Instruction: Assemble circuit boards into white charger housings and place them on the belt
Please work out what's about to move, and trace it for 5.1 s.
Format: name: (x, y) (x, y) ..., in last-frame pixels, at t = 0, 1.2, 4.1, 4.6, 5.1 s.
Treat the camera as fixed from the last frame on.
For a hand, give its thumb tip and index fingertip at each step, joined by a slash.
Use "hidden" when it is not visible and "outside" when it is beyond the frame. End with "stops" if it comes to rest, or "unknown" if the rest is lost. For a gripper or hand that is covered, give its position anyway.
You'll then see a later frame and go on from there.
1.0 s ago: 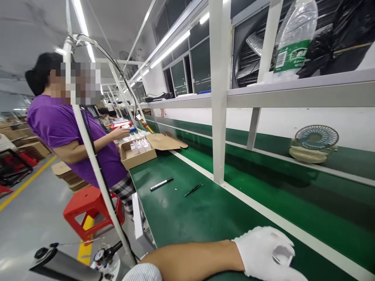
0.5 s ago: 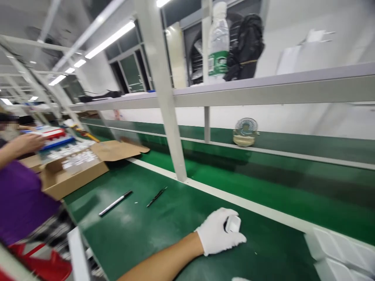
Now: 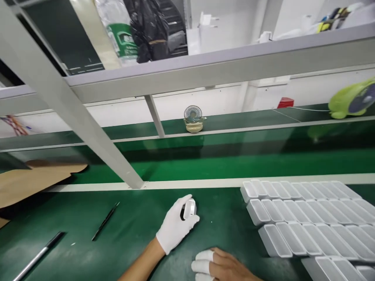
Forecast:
white charger housing: (189, 209) (179, 202) (196, 216) (197, 215) (197, 211)
left hand: (192, 217)/(191, 197) (225, 224)/(222, 215) (203, 224)/(201, 205) (205, 223)/(201, 204) (204, 220)/(203, 201)
right hand: outside/(195, 273) outside unknown

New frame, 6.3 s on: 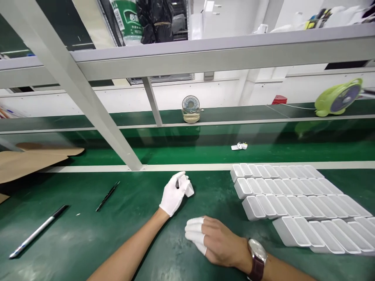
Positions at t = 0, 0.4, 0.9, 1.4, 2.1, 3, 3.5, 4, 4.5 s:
white charger housing: (187, 187) (196, 197) (194, 195) (192, 198) (185, 189) (187, 189) (192, 201) (193, 204) (194, 206)
circuit board with wired plug cap: (240, 147) (240, 147) (240, 147) (202, 148) (188, 223) (211, 225) (199, 216) (191, 210) (192, 210)
left hand: (188, 181)/(185, 174) (199, 207)/(201, 185) (199, 203)/(198, 182) (200, 209)/(196, 185) (188, 183)/(184, 174) (193, 197)/(188, 178) (199, 206)/(196, 191) (200, 210)/(198, 189) (202, 213)/(199, 191)
right hand: (199, 244)/(184, 235) (195, 253)/(187, 248) (210, 172)/(204, 164) (206, 152)/(207, 147) (222, 235)/(208, 238) (215, 212)/(206, 194) (215, 215)/(209, 201) stops

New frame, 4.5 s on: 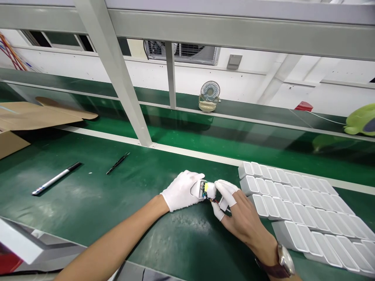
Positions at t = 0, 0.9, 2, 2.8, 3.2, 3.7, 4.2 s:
white charger housing: (197, 189) (198, 191) (198, 189) (199, 191) (199, 193) (194, 188) (193, 183)
circuit board with wired plug cap: (207, 190) (207, 191) (207, 189) (206, 192) (206, 194) (202, 188) (202, 184)
left hand: (204, 197)/(205, 177) (204, 197)/(203, 190) (205, 199)/(202, 188) (205, 198)/(202, 193) (204, 203)/(206, 190) (203, 194)/(204, 184) (203, 187)/(204, 182)
right hand: (219, 202)/(219, 186) (217, 202)/(214, 184) (217, 201)/(214, 185) (214, 203)/(212, 186) (210, 204)/(213, 185) (212, 201)/(206, 188) (210, 199)/(204, 190)

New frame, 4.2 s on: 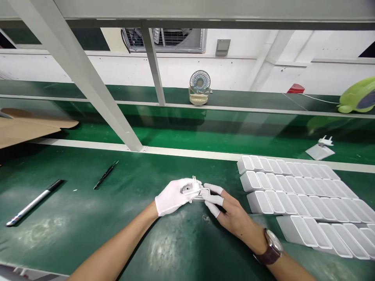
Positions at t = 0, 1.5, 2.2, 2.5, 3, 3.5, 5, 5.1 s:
white charger housing: (190, 189) (184, 193) (188, 191) (186, 190) (201, 199) (199, 198) (205, 196) (206, 196)
circuit board with wired plug cap: (200, 192) (191, 196) (194, 191) (191, 189) (199, 192) (198, 192) (201, 191) (202, 191)
left hand: (201, 194)/(202, 186) (187, 198)/(196, 182) (191, 197)/(192, 171) (192, 199)/(193, 170) (203, 207)/(202, 182) (204, 209)/(202, 185) (200, 203)/(200, 182) (202, 203)/(201, 186)
right hand: (210, 205)/(203, 197) (199, 204)/(193, 189) (206, 202)/(199, 192) (202, 204)/(194, 193) (209, 189)/(201, 191) (209, 190)/(200, 192) (188, 246)/(187, 240) (184, 253)/(186, 247)

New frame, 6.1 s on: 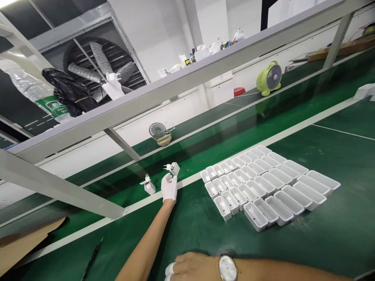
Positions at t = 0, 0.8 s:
white charger housing: (175, 169) (159, 178)
circuit board with wired plug cap: (171, 168) (155, 177)
white charger housing: (222, 208) (182, 205)
left hand: (178, 174)/(175, 172) (183, 212)/(181, 216)

